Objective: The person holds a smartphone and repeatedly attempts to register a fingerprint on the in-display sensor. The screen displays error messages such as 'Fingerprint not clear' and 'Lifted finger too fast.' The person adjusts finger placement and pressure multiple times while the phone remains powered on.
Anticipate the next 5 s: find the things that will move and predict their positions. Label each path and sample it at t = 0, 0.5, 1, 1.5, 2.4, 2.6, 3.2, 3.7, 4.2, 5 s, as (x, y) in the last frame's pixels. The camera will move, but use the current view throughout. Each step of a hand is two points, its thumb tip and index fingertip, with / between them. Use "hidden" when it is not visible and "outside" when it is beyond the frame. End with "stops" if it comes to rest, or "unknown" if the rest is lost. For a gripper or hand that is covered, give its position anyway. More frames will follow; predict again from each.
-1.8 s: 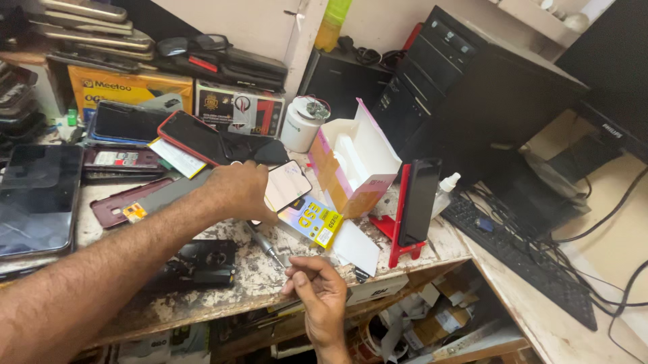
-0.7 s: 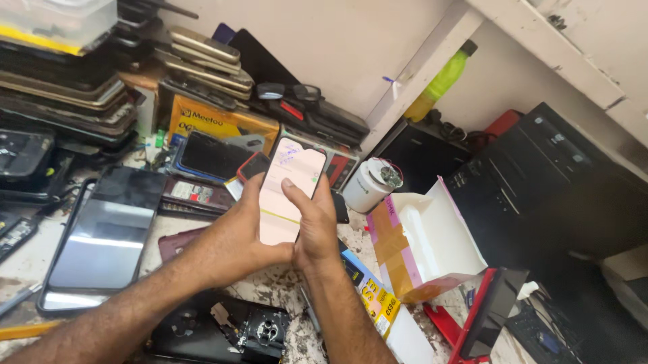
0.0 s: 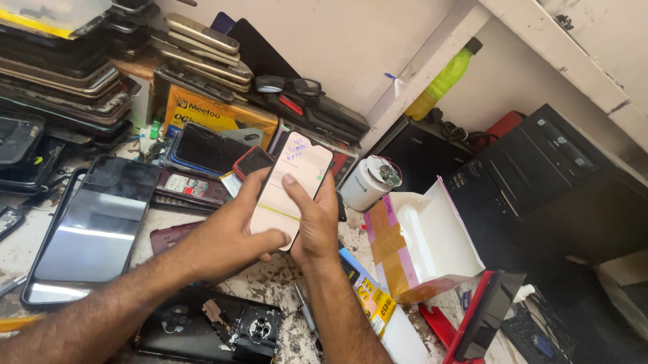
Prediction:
smartphone with open back and loose display: (290, 190) (287, 193) (283, 191) (256, 153) (252, 151) (253, 151) (255, 153) (255, 153) (255, 153) (246, 138)
yellow rubber band: (279, 212) (277, 212) (276, 212) (252, 175) (248, 175) (249, 174) (252, 175) (251, 175) (251, 176) (245, 160)
left hand: (281, 237)/(283, 172) (258, 170)/(296, 175) (255, 168)/(289, 172) (223, 136)/(252, 135) (215, 133)/(260, 144) (217, 133)/(260, 145) (220, 138)/(255, 140) (219, 136)/(261, 147) (220, 137)/(261, 148) (208, 126)/(244, 124)
right hand: (289, 178)/(301, 158) (338, 172)/(297, 156) (342, 167)/(303, 145) (246, 203)/(253, 168) (244, 210)/(250, 167) (246, 209)/(251, 168) (249, 194)/(250, 170) (249, 196)/(250, 168) (250, 196)/(252, 169) (261, 191)/(276, 154)

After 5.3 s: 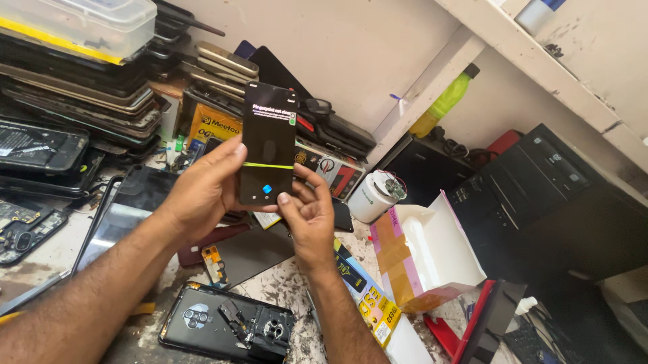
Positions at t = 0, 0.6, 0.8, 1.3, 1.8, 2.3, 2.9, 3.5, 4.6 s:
smartphone with open back and loose display: (268, 146) (264, 137) (259, 137) (261, 140) (264, 158) (282, 170) (283, 177) (255, 175) (274, 201)
yellow rubber band: (268, 166) (268, 157) (260, 156) (264, 160) (259, 176) (267, 188) (276, 195) (254, 198) (262, 234)
left hand: (239, 146)/(267, 134) (243, 151)/(265, 127) (230, 140)/(259, 124) (235, 144)/(262, 126) (233, 140)/(279, 154) (262, 161)/(286, 182) (254, 160)/(282, 175) (249, 160)/(285, 168) (285, 188)/(303, 206)
right hand: (281, 195)/(293, 166) (273, 200)/(291, 176) (263, 202)/(278, 176) (264, 203)/(266, 181) (278, 194)/(288, 169) (276, 207)/(278, 190) (287, 216)/(287, 210) (251, 237)/(258, 213) (250, 266)/(276, 261)

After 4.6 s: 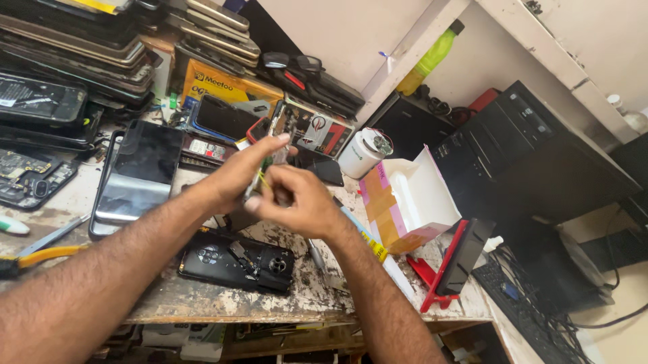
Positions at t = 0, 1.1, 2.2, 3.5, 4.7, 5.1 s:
smartphone with open back and loose display: (269, 152) (262, 147) (262, 139) (271, 157) (260, 154) (247, 135)
yellow rubber band: (262, 179) (264, 161) hidden (267, 175) (274, 179) (250, 184)
left hand: (280, 139)/(296, 157) (252, 112)/(294, 140) (270, 133)/(281, 148) (271, 132)/(299, 149) (248, 123)/(276, 142) (261, 125)/(267, 135)
right hand: (254, 207)/(277, 203) (287, 180)/(290, 189) (245, 205)/(261, 205) (286, 187)/(286, 173) (299, 192)/(299, 190) (243, 211)/(245, 200)

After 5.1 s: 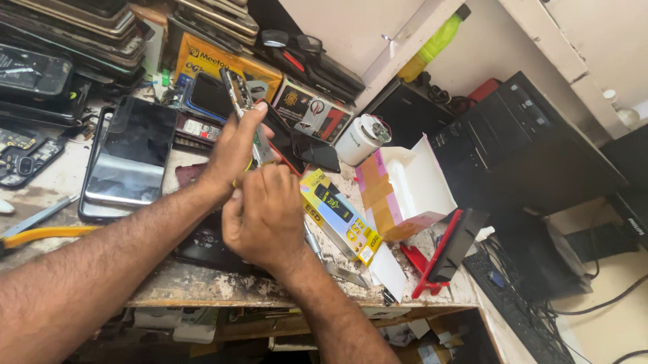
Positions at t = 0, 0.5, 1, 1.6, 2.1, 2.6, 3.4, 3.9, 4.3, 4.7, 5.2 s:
smartphone with open back and loose display: (244, 116) (249, 127) (273, 137) (289, 139) (281, 143) (281, 143) (274, 147) (273, 149) (280, 154) (280, 151) (287, 157)
left hand: (258, 107)/(264, 117) (277, 115)/(254, 118) (295, 139)/(270, 123) (284, 138)/(312, 121) (299, 147)/(279, 128) (304, 148)/(279, 125) (304, 149)/(286, 132) (300, 148)/(271, 130) (303, 157)/(273, 133) (303, 154)/(273, 131) (312, 162)/(282, 136)
right hand: (239, 194)/(242, 182) (320, 182)/(321, 168) (294, 189)/(296, 169) (320, 205)/(330, 186) (300, 208)/(306, 190) (303, 211)/(308, 194) (301, 218)/(306, 200) (290, 217)/(293, 199) (315, 149)/(324, 134) (301, 127)/(303, 109) (315, 138)/(306, 111)

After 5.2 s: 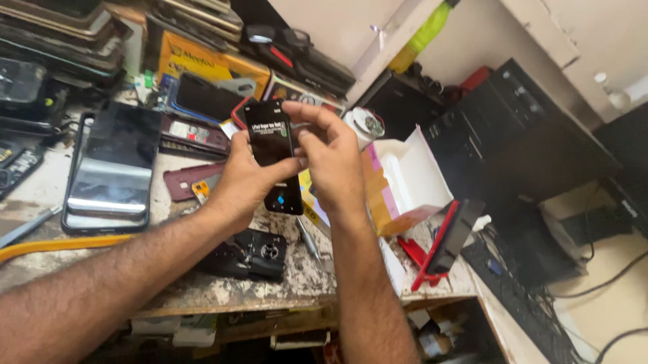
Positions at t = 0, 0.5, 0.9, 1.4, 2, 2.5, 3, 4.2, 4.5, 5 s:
smartphone with open back and loose display: (273, 157) (284, 163) (297, 164) (290, 182) (221, 207) (119, 250) (100, 263) (143, 230) (138, 242) (123, 263)
left hand: (300, 160)/(268, 134) (300, 165)/(284, 146) (304, 172)/(304, 154) (285, 174)/(309, 160) (226, 198)/(243, 179) (119, 238)/(156, 218) (114, 268)/(128, 226) (145, 242)/(126, 207) (133, 250)/(139, 215) (98, 256)/(148, 227)
right hand: (301, 135)/(289, 107) (298, 147)/(291, 112) (307, 153)/(304, 113) (309, 158)/(302, 138) (266, 190)/(257, 168) (196, 353)/(187, 305) outside/(167, 308) (187, 273)/(196, 238) (181, 275)/(187, 243) (183, 325)/(187, 281)

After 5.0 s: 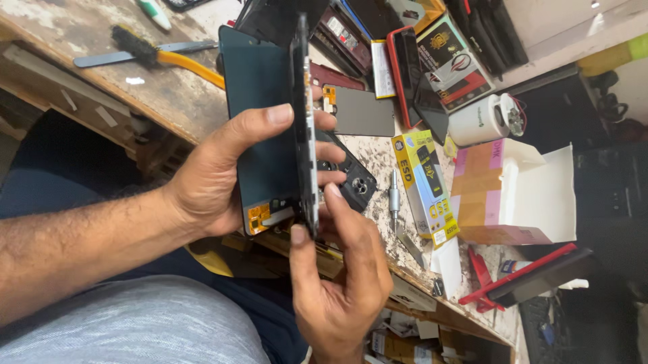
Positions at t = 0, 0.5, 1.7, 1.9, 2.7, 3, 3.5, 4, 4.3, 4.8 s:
smartphone with open back and loose display: (287, 131) (289, 138) (289, 143) (289, 143) (280, 146) (282, 148) (290, 145) (290, 143) (298, 135) (304, 131)
left hand: (286, 108)/(318, 108) (280, 104)/(325, 124) (196, 50)/(323, 107) (199, 43)/(324, 113) (220, 53)/(331, 124) (266, 84)/(328, 120) (264, 79)/(328, 119) (259, 79)/(327, 118) (283, 73)/(331, 122) (298, 84)/(338, 85)
right hand: (299, 228)/(334, 189) (303, 235)/(337, 202) (304, 243)/(339, 215) (304, 243)/(339, 215) (296, 245)/(329, 222) (304, 241)/(332, 218) (316, 239)/(339, 218) (315, 238)/(339, 218) (325, 233)/(347, 211) (331, 233)/(349, 215)

